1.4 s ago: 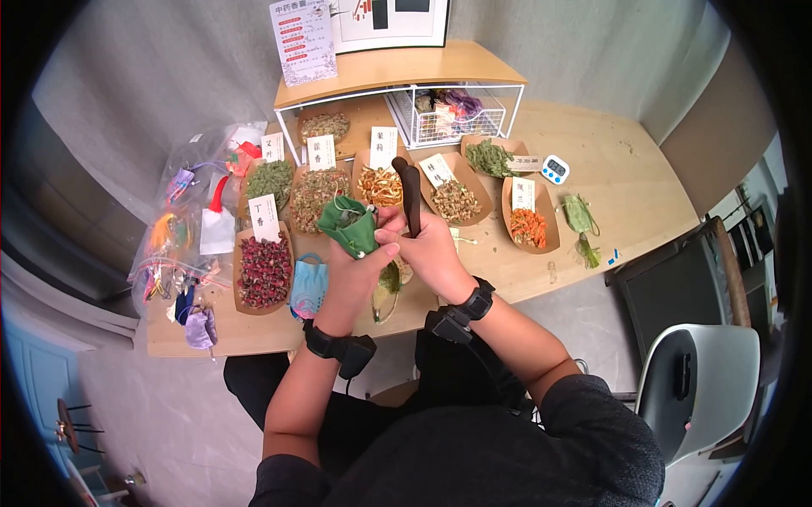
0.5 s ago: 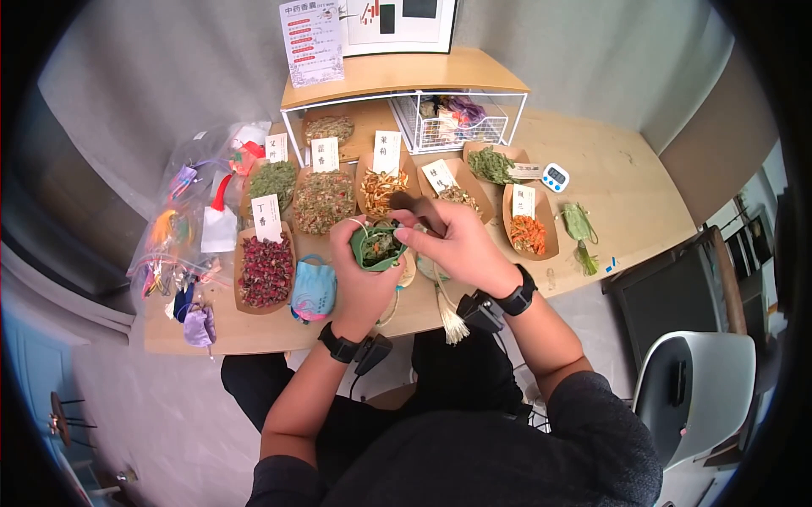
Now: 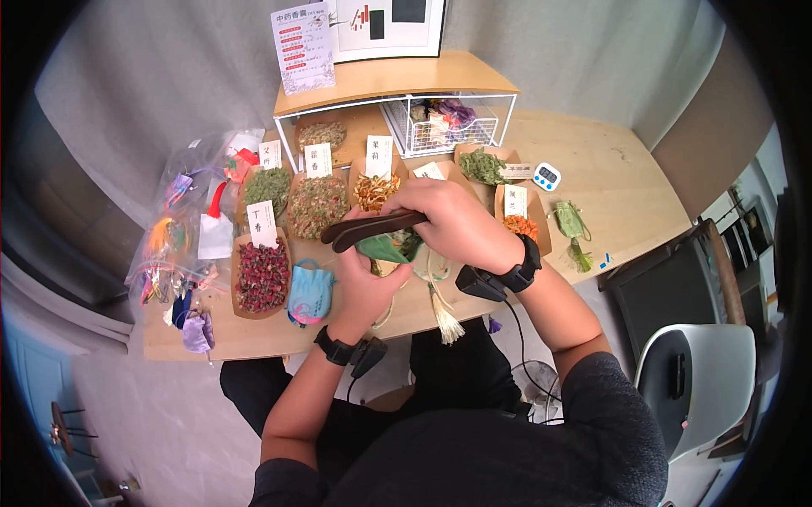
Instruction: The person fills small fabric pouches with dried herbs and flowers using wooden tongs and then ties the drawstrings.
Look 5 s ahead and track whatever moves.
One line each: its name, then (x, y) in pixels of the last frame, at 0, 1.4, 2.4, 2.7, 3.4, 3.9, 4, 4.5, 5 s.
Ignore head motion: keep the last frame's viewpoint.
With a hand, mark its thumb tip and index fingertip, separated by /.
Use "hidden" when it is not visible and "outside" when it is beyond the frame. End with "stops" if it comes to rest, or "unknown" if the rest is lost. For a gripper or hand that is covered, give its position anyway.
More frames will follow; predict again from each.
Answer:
green fabric pouch: (387, 245) (432, 172) (485, 151) (471, 148) (470, 148) (478, 151) stops
dark wooden tongs: (370, 227) (539, 164) (515, 162) (509, 154) (502, 153) (505, 158) (504, 158) (503, 154) (502, 150)
left hand: (410, 261)/(361, 211) (450, 219)/(431, 189) (471, 137)/(475, 131) (453, 150)/(456, 132) (457, 135)/(460, 128) (467, 133)/(468, 129) (466, 133)/(467, 129) (473, 136)/(479, 130) (471, 136)/(478, 129)
right hand: (413, 216)/(390, 208) (556, 184)/(548, 191) (531, 170)/(530, 175) (513, 158)/(511, 153) (510, 156)/(509, 156) (520, 158)/(517, 158) (518, 158)/(514, 161) (508, 155)/(508, 164) (506, 151)/(504, 158)

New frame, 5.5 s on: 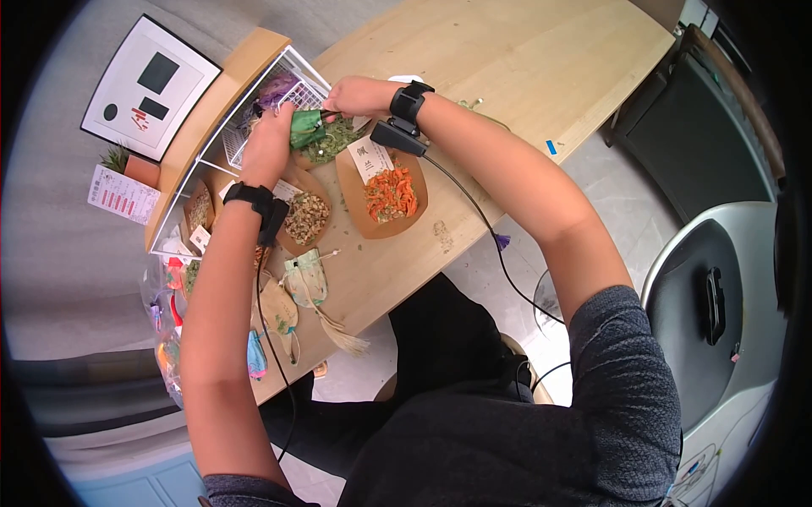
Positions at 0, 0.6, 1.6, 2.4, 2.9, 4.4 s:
dark wooden tongs: (329, 115) (322, 116) (327, 109) (347, 104) (338, 107) (327, 101)
left hand: (283, 128)/(289, 113) (283, 143)/(290, 120) (293, 147)/(289, 113) (279, 143)/(277, 116) (281, 132)/(277, 107) (274, 133)/(278, 109)
right hand: (325, 112)/(332, 117) (328, 119)/(326, 115) (328, 109)/(332, 105) (370, 84)/(369, 86) (359, 88)/(361, 88) (335, 88)/(350, 86)

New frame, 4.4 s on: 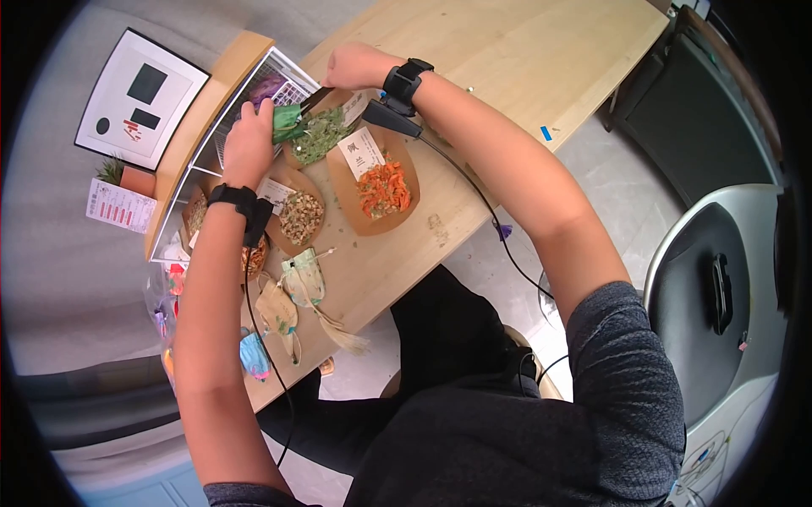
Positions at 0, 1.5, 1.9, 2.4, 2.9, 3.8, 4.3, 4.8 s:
green fabric pouch: (287, 123) (291, 122) (290, 121) (241, 153) (216, 228) (282, 119) stops
left hand: (264, 135)/(266, 110) (281, 141)/(275, 113) (275, 136)/(273, 106) (260, 165)/(218, 141) (245, 209)/(179, 210) (256, 135)/(259, 105) (259, 126)/(265, 101) (259, 120)/(264, 100)
right hand: (321, 86)/(336, 83) (312, 92)/(328, 92) (312, 96)/(328, 93) (348, 74)/(370, 75) (332, 86)/(362, 93) (304, 92)/(333, 86) (319, 91)/(346, 87) (312, 97)/(333, 94)

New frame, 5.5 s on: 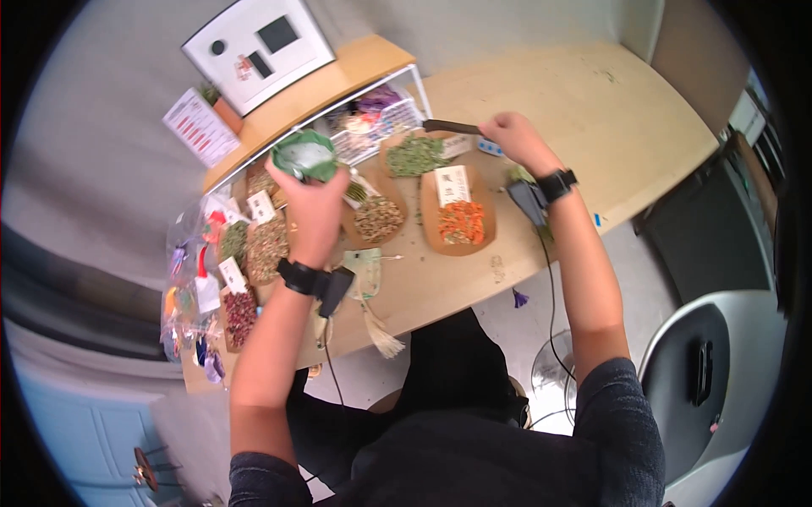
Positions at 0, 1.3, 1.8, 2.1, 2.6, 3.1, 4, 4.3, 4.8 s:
green fabric pouch: (306, 156) (319, 310) (333, 290) (361, 277) (432, 108) (468, 73) (446, 114) stops
dark wooden tongs: (453, 127) (335, 357) (347, 336) (375, 287) (486, 65) (488, 40) (283, 226) (228, 264) (207, 288)
left hand: (342, 169)/(289, 146) (287, 316)/(224, 304) (313, 326)/(261, 290) (315, 309)/(316, 301) (331, 329)/(335, 315) (356, 335)/(361, 321) (280, 332)/(283, 318) (186, 326)/(187, 330) (219, 355)/(214, 363)
right hand: (479, 126)/(490, 137) (299, 348)/(296, 319) (302, 321)/(306, 312) (336, 293)/(339, 287) (437, 105)/(444, 111) (474, 66)/(479, 66) (297, 242)/(298, 242) (233, 270)/(239, 260) (211, 293)/(216, 283)

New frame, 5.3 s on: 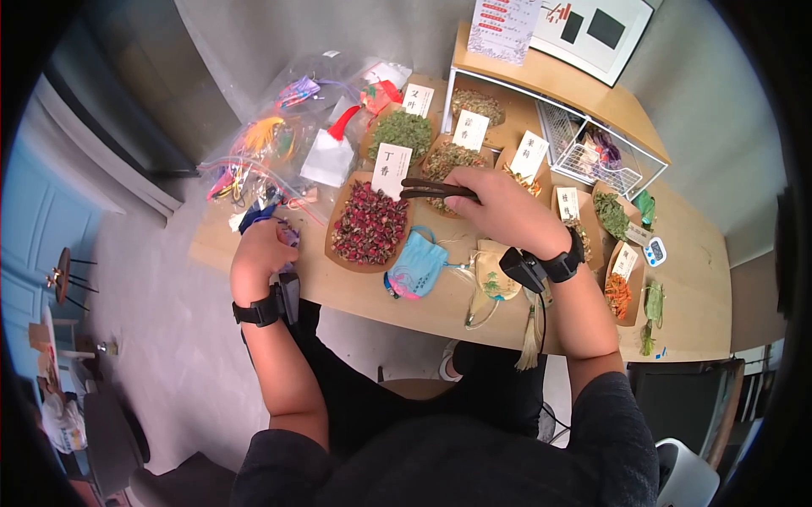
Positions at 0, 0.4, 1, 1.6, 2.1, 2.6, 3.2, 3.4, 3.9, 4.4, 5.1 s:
dark wooden tongs: (438, 190) (403, 227) (433, 216) (445, 175) (397, 202) (396, 187) (400, 199) (395, 202) (386, 191) (383, 213) (379, 191)
lilac fabric pouch: (287, 236) (311, 222) (399, 249) (345, 203) (248, 193) (312, 195) (291, 186) (293, 187) (338, 197) (284, 187) (333, 198)
left hand: (289, 251)/(280, 246) (302, 238)/(295, 239) (401, 289)/(390, 199) (369, 226)/(366, 168) (247, 188)/(259, 163) (335, 215)/(315, 175) (327, 206)/(308, 173) (326, 207)/(307, 172) (353, 219)/(336, 178) (316, 205)/(305, 177) (344, 220)/(332, 182)
right hand: (451, 202)/(452, 191) (390, 251)/(395, 249) (420, 240)/(433, 252) (417, 195)/(404, 211) (414, 211)/(414, 202) (411, 202)/(408, 187) (414, 213)/(421, 201) (410, 214)/(417, 204) (401, 207)/(407, 192) (406, 225)/(405, 214) (402, 206)/(405, 190)

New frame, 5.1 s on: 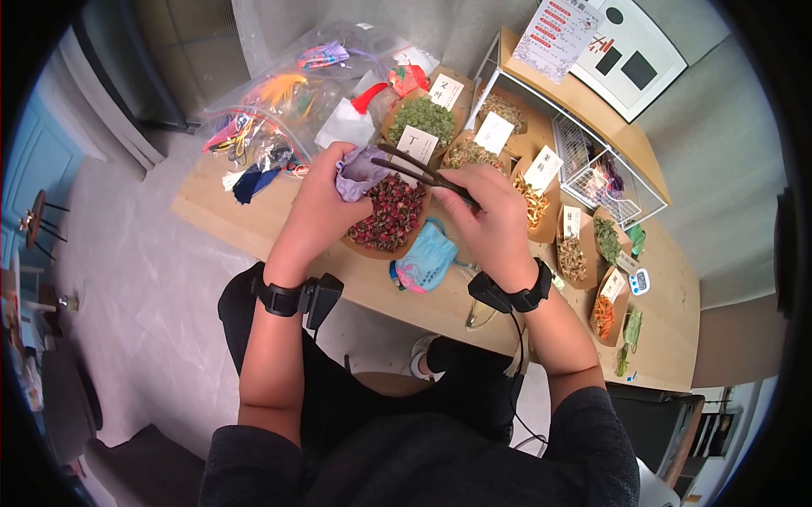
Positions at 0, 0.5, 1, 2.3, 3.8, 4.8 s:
dark wooden tongs: (420, 172) (399, 196) (418, 176) (453, 187) (447, 181) (434, 173)
lilac fabric pouch: (360, 171) (311, 149) (326, 156) (339, 162) (345, 165) (333, 156)
left hand: (363, 197)/(358, 154) (341, 171)/(333, 146) (346, 181)/(326, 142) (355, 188)/(338, 149) (361, 190)/(344, 149) (359, 178)/(340, 145)
right hand: (441, 193)/(448, 177) (424, 215)/(424, 202) (437, 197)/(438, 182) (478, 196)/(478, 188) (464, 191)/(475, 185) (451, 190)/(461, 182)

